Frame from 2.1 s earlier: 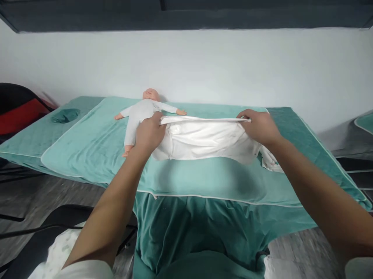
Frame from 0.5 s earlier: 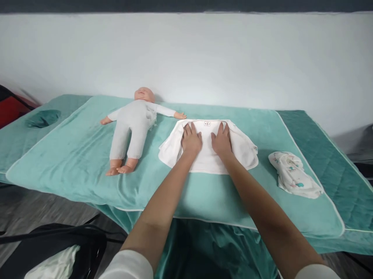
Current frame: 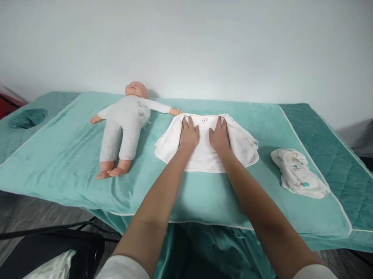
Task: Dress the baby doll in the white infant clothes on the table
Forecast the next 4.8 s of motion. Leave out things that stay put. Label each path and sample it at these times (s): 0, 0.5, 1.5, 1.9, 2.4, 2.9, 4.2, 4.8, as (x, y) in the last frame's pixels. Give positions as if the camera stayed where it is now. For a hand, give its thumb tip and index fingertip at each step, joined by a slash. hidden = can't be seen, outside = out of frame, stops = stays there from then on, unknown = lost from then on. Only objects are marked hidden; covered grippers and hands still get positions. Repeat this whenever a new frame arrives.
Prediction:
left hand: (197, 127)/(188, 117) (197, 127)/(189, 120) (200, 143)/(193, 135) (199, 143)/(194, 135) (199, 143)/(194, 136) stops
right hand: (212, 129)/(220, 118) (210, 129)/(219, 120) (204, 155)/(204, 144) (244, 138)/(248, 128) (264, 136)/(259, 133) (258, 139)/(256, 136) (249, 136)/(247, 128) (234, 129)/(233, 125)

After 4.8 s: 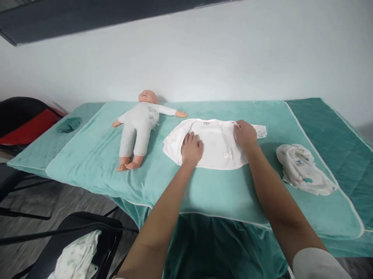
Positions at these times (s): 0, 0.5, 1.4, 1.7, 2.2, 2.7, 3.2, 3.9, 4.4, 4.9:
white patterned baby shirt: (210, 143) (210, 144) (205, 144) (202, 144) (207, 143) (211, 144) (200, 146) stops
baby doll: (141, 119) (141, 119) (141, 119) (141, 119) (141, 119) (141, 119) (141, 119) (147, 121) (199, 116) (204, 133)
left hand: (200, 141)/(198, 136) (198, 141)/(199, 137) (164, 140)/(164, 141) (159, 137)/(159, 136) (158, 136)/(159, 133) (178, 159)/(180, 149) (137, 139)/(136, 131) (130, 120)/(140, 125) (183, 120)/(190, 122) unknown
right hand: (236, 127)/(235, 123) (220, 137)/(220, 128) (223, 134)/(222, 129) (199, 137)/(201, 129) (188, 135)/(193, 126) (195, 141)/(202, 132) (177, 135)/(183, 123) (145, 98)/(160, 94) (197, 85)/(213, 74) (200, 106)/(213, 98)

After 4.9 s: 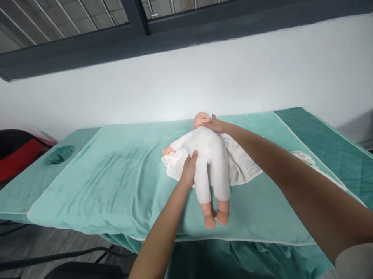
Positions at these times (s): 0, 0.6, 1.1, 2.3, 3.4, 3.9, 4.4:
white patterned baby shirt: (232, 161) (199, 163) (203, 165) (200, 165) (201, 164) (200, 163) (232, 163)
baby doll: (207, 149) (211, 147) (222, 149) (223, 149) (220, 147) (218, 147) (208, 149)
right hand: (202, 123)/(212, 115) (182, 147)/(180, 143) (185, 144)/(189, 138) (187, 148)/(195, 145) (225, 129)/(223, 125) (229, 133)/(230, 128) (219, 142)/(221, 130)

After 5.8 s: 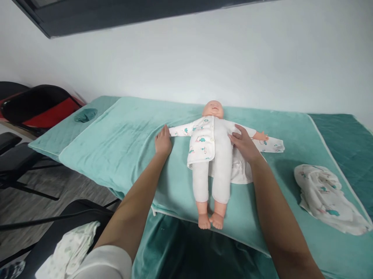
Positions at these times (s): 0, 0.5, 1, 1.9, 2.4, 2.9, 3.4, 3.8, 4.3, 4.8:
white patterned baby shirt: (205, 145) (205, 144) (214, 148) (234, 157) (235, 153) (237, 147) (213, 142) (209, 142) stops
baby doll: (213, 142) (212, 142) (213, 141) (209, 140) (205, 140) (207, 141) stops
left hand: (167, 136)/(165, 126) (166, 141)/(168, 128) (215, 122)/(221, 120) (236, 128)/(243, 123) (231, 128)/(234, 129) unknown
right hand: (228, 135)/(233, 125) (259, 128)/(260, 128) unknown

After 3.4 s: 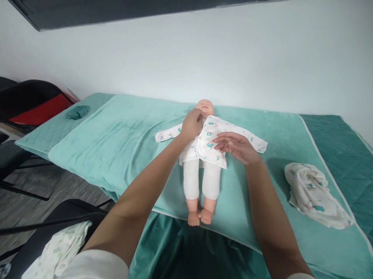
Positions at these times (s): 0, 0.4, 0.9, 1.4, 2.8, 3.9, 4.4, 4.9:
left hand: (199, 119)/(204, 119) (188, 138)/(192, 132) (183, 143)/(187, 141) (181, 137)/(184, 137) (181, 135)/(185, 135) (180, 156)/(180, 153) (185, 167)/(184, 153) (180, 169)/(184, 157)
right hand: (227, 142)/(219, 135) (224, 135)/(224, 134) (222, 136)/(223, 133) (207, 119)/(209, 120) (219, 168)/(221, 155) (231, 170)/(232, 162) (227, 168)/(230, 159) (228, 168)/(231, 158)

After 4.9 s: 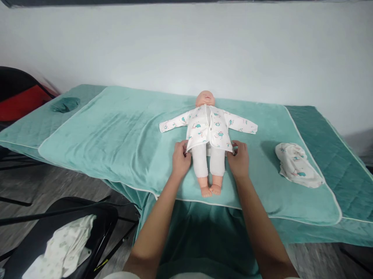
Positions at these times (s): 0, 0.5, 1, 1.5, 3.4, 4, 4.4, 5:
white patterned baby shirt: (209, 128) (208, 123) (207, 126) (208, 128) (212, 115) (213, 119) stops
baby doll: (208, 129) (208, 129) (208, 129) (208, 129) (212, 117) stops
left hand: (186, 155)/(190, 143) (192, 140)/(193, 140) (179, 141)/(172, 135) (186, 140)/(186, 133) (201, 114)/(200, 111) (176, 122)/(179, 114) (174, 121)/(177, 113) (194, 142)/(199, 133)
right hand: (229, 150)/(231, 142) (227, 139)/(224, 137) (238, 142)/(251, 132) (231, 143)/(230, 135) unknown

